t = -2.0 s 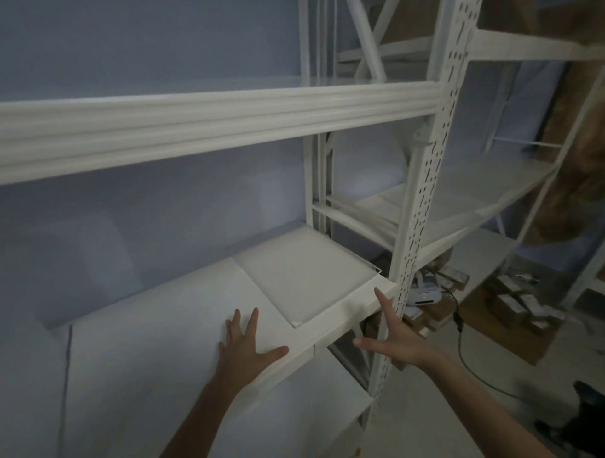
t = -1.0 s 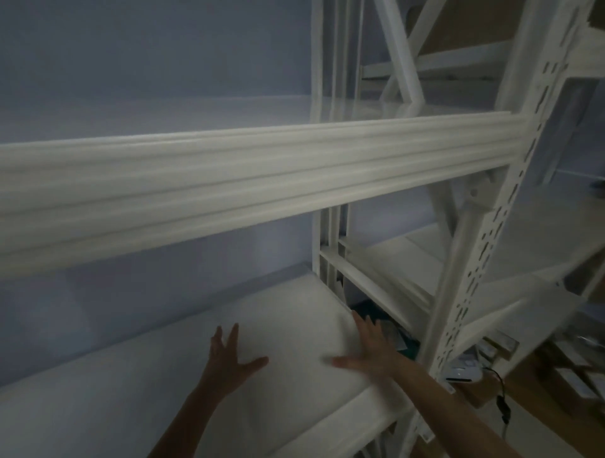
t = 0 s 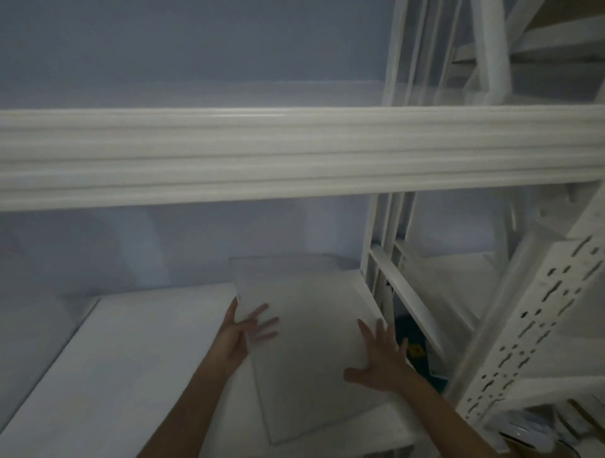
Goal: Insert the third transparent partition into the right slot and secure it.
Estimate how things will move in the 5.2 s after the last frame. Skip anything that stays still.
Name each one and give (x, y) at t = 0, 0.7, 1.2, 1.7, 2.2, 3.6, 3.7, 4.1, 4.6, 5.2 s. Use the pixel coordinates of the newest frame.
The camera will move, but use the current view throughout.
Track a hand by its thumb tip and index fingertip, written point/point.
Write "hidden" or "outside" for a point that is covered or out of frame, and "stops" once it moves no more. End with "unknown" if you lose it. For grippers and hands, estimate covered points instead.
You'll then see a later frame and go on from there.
transparent partition panel: (310, 340) (207, 341) (140, 341) (59, 319) (85, 298) (106, 298) (107, 296) (103, 300) (115, 293) (134, 295)
left hand: (268, 325)/(247, 289) (140, 340)/(111, 308) (21, 288)/outside outside (28, 271)/outside (52, 270)/(30, 178) (51, 270)/(28, 179) (27, 283)/(15, 183) (35, 281)/(19, 192) (40, 308)/(36, 206)
right hand: (334, 372)/(360, 316) outside/(213, 358) (210, 456)/(169, 365) outside/(109, 351) outside/(111, 348) outside/(100, 354) outside/(106, 352) outside/(95, 358) outside/(115, 359) outside/(140, 356)

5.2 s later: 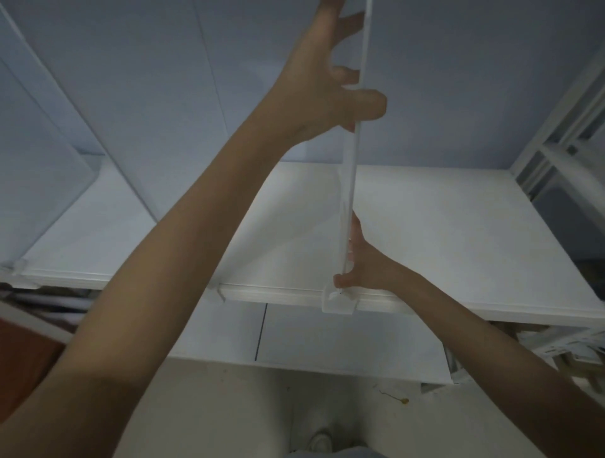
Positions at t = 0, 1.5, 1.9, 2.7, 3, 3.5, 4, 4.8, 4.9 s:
transparent partition panel: (352, 142) (354, 156) (354, 156) (343, 163) (342, 164) (342, 167) (381, 166) (465, 163) (467, 164)
white plastic partition clip: (339, 299) (339, 299) (339, 299) (338, 303) (340, 300) (341, 302) (375, 305) (438, 308) (439, 308)
left hand: (383, 107)/(354, 1) (338, 295)/(330, 234) (324, 316)/(328, 288) (334, 310)/(331, 290) (338, 308)/(335, 283) (347, 305)/(338, 280) (379, 306)/(368, 282) (438, 317)/(428, 293) (437, 317)/(428, 291)
right hand: (325, 282)/(341, 201) (363, 287)/(359, 294) (348, 296)/(339, 316) (332, 297)/(328, 299) (333, 298)/(327, 297) (338, 291)/(330, 298) (371, 295)/(365, 303) (434, 304)/(431, 309) (434, 302)/(426, 305)

